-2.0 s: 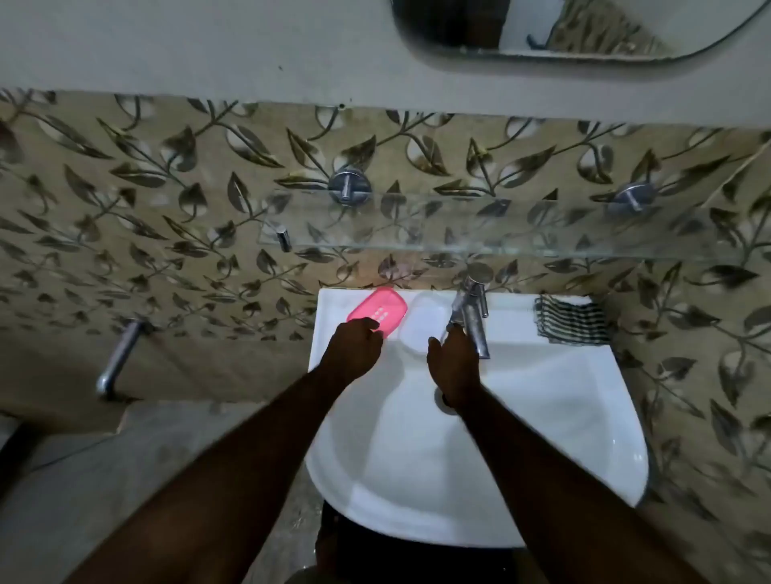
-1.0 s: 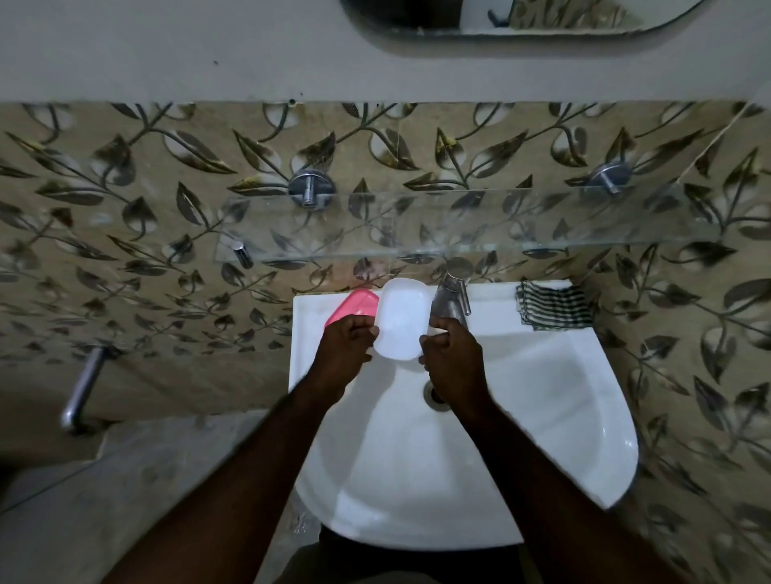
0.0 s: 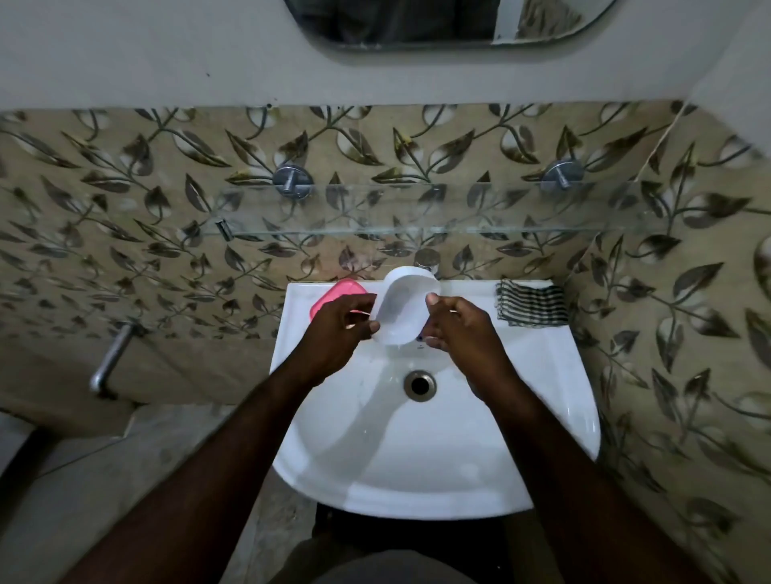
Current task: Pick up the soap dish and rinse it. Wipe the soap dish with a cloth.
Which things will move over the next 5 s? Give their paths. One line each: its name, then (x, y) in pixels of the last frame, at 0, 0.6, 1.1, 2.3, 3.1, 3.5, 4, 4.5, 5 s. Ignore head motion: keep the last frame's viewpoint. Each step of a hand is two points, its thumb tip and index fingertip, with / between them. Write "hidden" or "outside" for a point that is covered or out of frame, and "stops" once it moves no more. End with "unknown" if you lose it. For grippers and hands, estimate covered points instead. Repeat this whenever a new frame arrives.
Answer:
white soap dish lid with pink print: (404, 306) (417, 286) (418, 276) (416, 336) (404, 323) (414, 291) (424, 282) (429, 298) (383, 337)
checkered cloth: (531, 303) (531, 303) (531, 303) (531, 303) (531, 303) (531, 303) (534, 300) (501, 314) (441, 353)
left hand: (377, 326)/(384, 303) (374, 296)/(392, 267) (381, 247)/(403, 257) (350, 254)/(366, 268) (400, 287)/(414, 312) (377, 256)/(420, 265) (393, 253)/(423, 256) (406, 264)/(436, 271) (363, 302)/(407, 309)
right hand: (429, 294)/(426, 312) (419, 280)/(424, 283) (416, 302)/(429, 266) (404, 355)/(422, 306) (441, 288)/(431, 310) (478, 306)/(487, 320) (511, 300)/(514, 297) (532, 304)/(520, 292) (443, 342)/(434, 330)

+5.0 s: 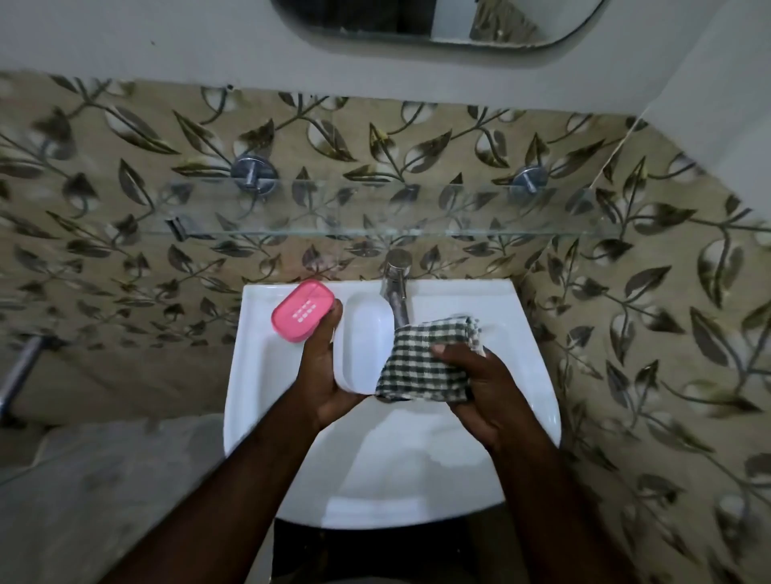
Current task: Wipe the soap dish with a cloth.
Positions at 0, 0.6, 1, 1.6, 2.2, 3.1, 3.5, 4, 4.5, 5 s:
white soap dish lid with pink print: (364, 344) (365, 339) (390, 333) (392, 347) (389, 338) (398, 335) (381, 333) (378, 317) (366, 310) (373, 298)
checkered cloth: (426, 359) (393, 347) (398, 346) (405, 322) (391, 342) (408, 305) (385, 324) (369, 346) (358, 331) (370, 314)
left hand: (341, 307)/(387, 313) (350, 306)/(396, 311) (365, 290)/(430, 320) (380, 292)/(424, 305) (368, 286)/(416, 308) (368, 282)/(419, 292) (355, 285)/(411, 300) (349, 275)/(394, 307) (336, 273)/(384, 294) (347, 261)/(387, 283)
right hand: (430, 348)/(418, 335) (393, 343)/(386, 323) (378, 338)/(376, 330) (392, 309)/(387, 304) (384, 345)/(378, 335) (394, 305)/(391, 293) (375, 326)/(371, 314) (353, 361)/(362, 358) (344, 355)/(352, 348) (357, 326)/(358, 321)

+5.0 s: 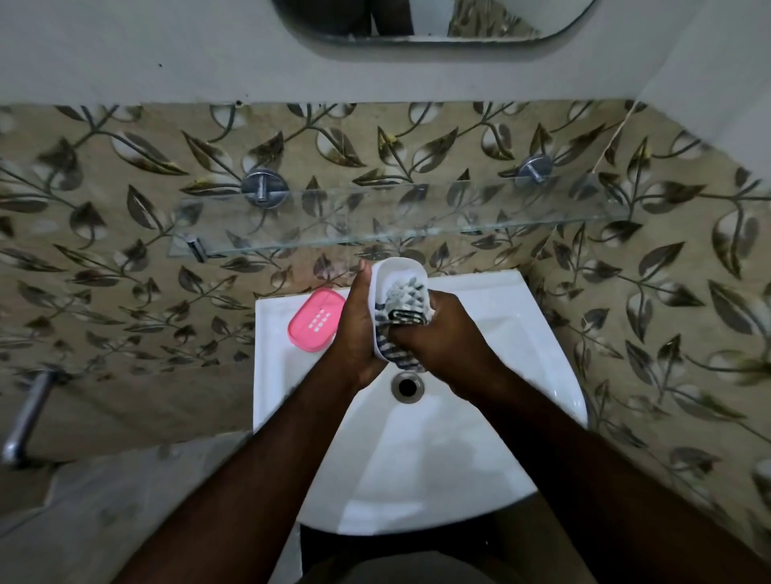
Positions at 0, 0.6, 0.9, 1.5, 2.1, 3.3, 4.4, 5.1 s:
white soap dish lid with pink print: (398, 301) (403, 301) (404, 305) (401, 300) (418, 303) (419, 316) (388, 297) (395, 302)
checkered cloth: (404, 318) (398, 355) (401, 371) (408, 332) (406, 354) (419, 380) (395, 328) (399, 341)
left hand: (370, 267)/(408, 285) (384, 263)/(414, 275) (386, 260)/(414, 274) (386, 258)/(410, 272) (406, 266)/(428, 275) (426, 266)/(431, 283) (385, 281)/(413, 307) (378, 287)/(418, 308)
right hand: (389, 331)/(389, 326) (399, 363)/(395, 349) (403, 369)/(398, 356) (387, 345)/(393, 338) (400, 361)/(406, 349) (421, 376)/(411, 370) (372, 341)/(375, 313) (402, 346)/(392, 335)

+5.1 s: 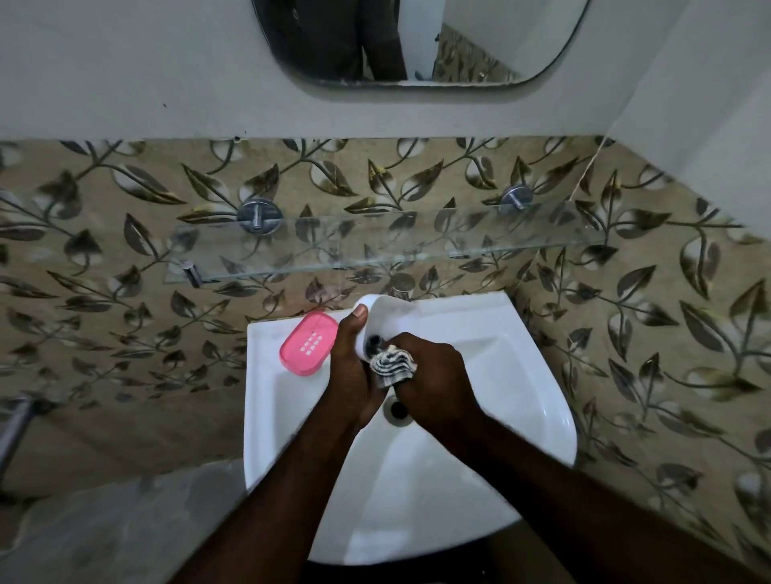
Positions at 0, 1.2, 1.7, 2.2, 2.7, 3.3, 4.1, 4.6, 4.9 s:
checkered cloth: (390, 362) (379, 353) (390, 365) (385, 381) (404, 342) (378, 375) (384, 372) (377, 392) (391, 360)
left hand: (369, 310)/(408, 330) (370, 306)/(404, 335) (369, 297)/(394, 306) (364, 298)/(391, 310) (372, 296)/(402, 305) (357, 291)/(380, 299) (362, 305)/(388, 306) (361, 302)/(392, 312) (368, 311)/(401, 319)
right hand: (393, 368)/(383, 357) (368, 365)/(366, 365) (387, 368)/(381, 361) (394, 388)/(382, 365) (373, 357)/(380, 340) (359, 378)/(354, 369) (373, 377)/(372, 373) (385, 384)/(381, 381) (375, 378)/(369, 365)

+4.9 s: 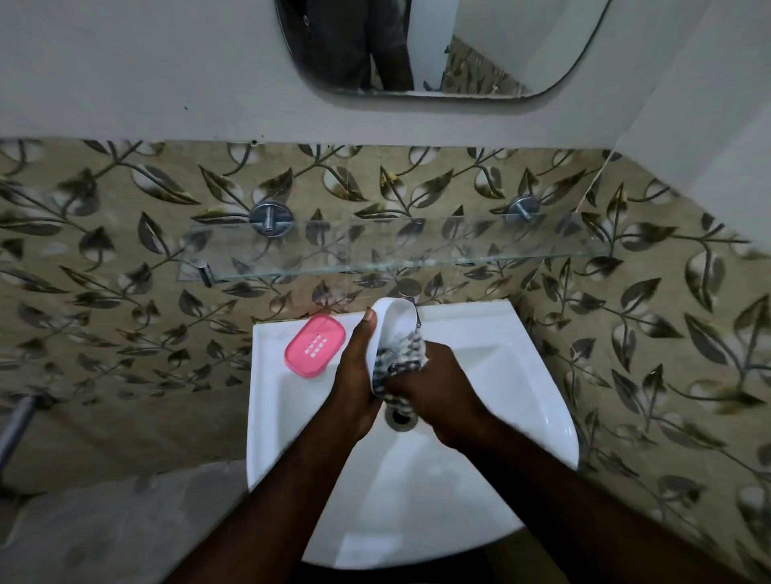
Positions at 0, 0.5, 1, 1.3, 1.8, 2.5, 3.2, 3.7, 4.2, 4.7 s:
white soap dish lid with pink print: (393, 335) (397, 360) (400, 352) (396, 335) (400, 344) (407, 361) (406, 346) (392, 326) (399, 345) (396, 340)
checkered cloth: (399, 364) (403, 346) (398, 342) (390, 382) (398, 327) (404, 349) (430, 323) (394, 395) (409, 349) (406, 372)
left hand: (377, 314)/(408, 323) (380, 326)/(417, 328) (383, 314)/(419, 320) (371, 317)/(417, 334) (382, 308)/(419, 319) (389, 318)/(424, 329) (390, 308)/(421, 305) (366, 301)/(402, 317) (384, 308)/(410, 314) (385, 311)/(413, 326)
right hand: (383, 381)/(377, 368) (407, 350)/(397, 347) (396, 343)/(388, 319) (387, 385)/(381, 354) (399, 325)/(393, 319) (403, 359)/(403, 345) (412, 329)/(408, 313) (400, 396)/(385, 396) (412, 333)/(398, 323) (396, 381)/(402, 389)

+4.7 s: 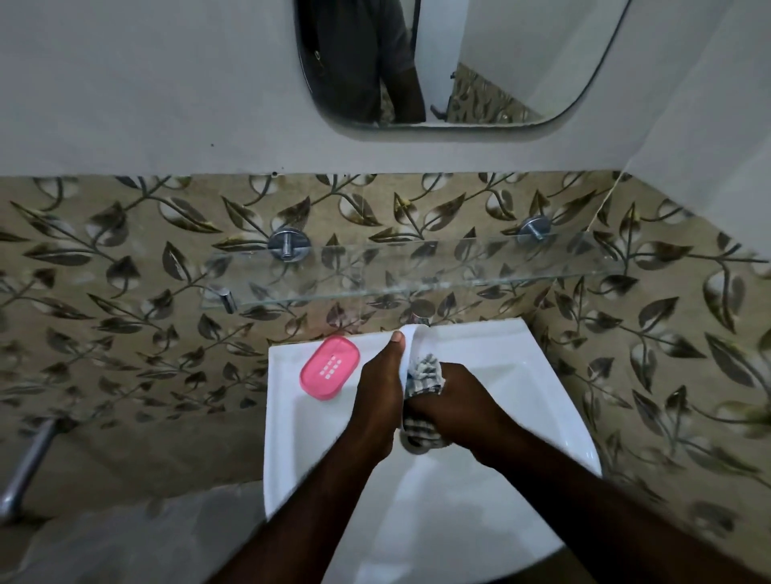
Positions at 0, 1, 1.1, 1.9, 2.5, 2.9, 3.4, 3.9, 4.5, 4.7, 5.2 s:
white soap dish lid with pink print: (412, 364) (436, 353) (453, 344) (443, 366) (447, 353) (450, 343) (453, 331) (435, 338) (466, 324) (464, 331) (474, 311)
checkered cloth: (424, 397) (493, 352) (506, 347) (506, 330) (485, 367) (473, 360) (485, 315) (475, 345) (507, 322) (513, 326) (532, 309)
left hand: (401, 335)/(429, 349) (468, 359)/(432, 333) (495, 369)/(447, 318) (471, 366)/(459, 349) (481, 353)/(479, 351) (473, 357)/(486, 348) (465, 356)/(473, 347) (463, 346)/(469, 334) (487, 344)/(505, 325) (486, 346)/(499, 326) (459, 287)/(460, 284)
right hand: (414, 406)/(421, 414) (472, 339)/(466, 333) (477, 338)/(478, 340) (479, 337)/(493, 320) (482, 354)/(452, 329) (477, 355)/(442, 332) (471, 324)/(459, 287) (465, 327)/(451, 296) (484, 323)/(490, 275) (491, 326)/(490, 276) (500, 319)/(501, 277)

